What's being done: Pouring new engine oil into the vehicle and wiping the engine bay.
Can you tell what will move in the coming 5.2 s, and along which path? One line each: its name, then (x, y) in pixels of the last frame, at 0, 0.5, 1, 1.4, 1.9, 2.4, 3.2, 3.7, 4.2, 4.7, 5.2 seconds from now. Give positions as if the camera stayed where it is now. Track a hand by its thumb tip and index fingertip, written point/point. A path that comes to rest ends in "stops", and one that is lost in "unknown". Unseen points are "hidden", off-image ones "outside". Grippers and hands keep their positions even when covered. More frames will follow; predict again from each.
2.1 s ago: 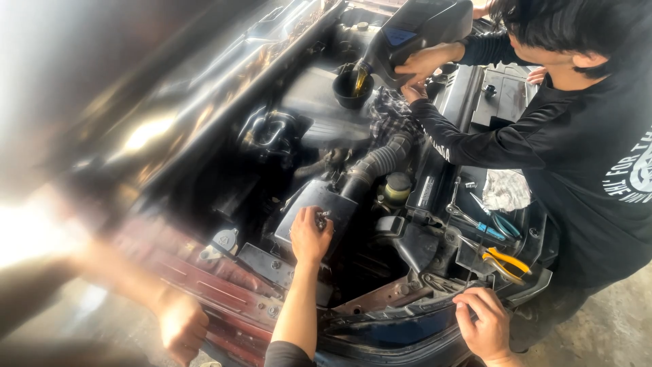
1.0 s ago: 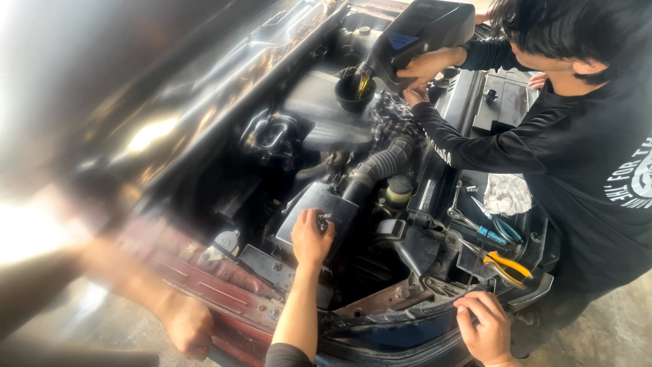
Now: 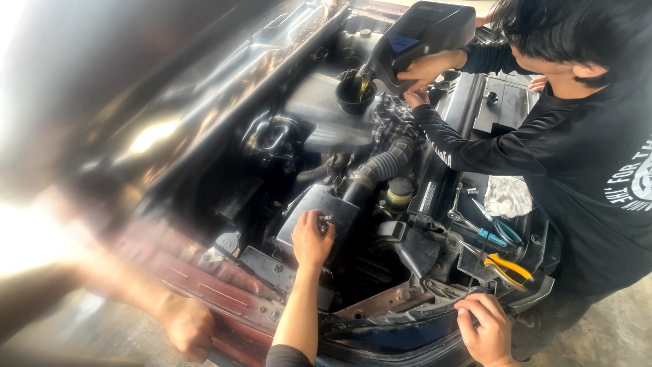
right hand: (462, 308)/(459, 305) (462, 308)/(459, 305) (462, 308)/(459, 305) (462, 309)/(459, 306) (461, 309)/(459, 307) (462, 308)/(460, 306) (416, 246)/(421, 220) (372, 242)/(374, 211) (380, 238)/(379, 221) (380, 240)/(380, 230) (380, 240)/(380, 230)

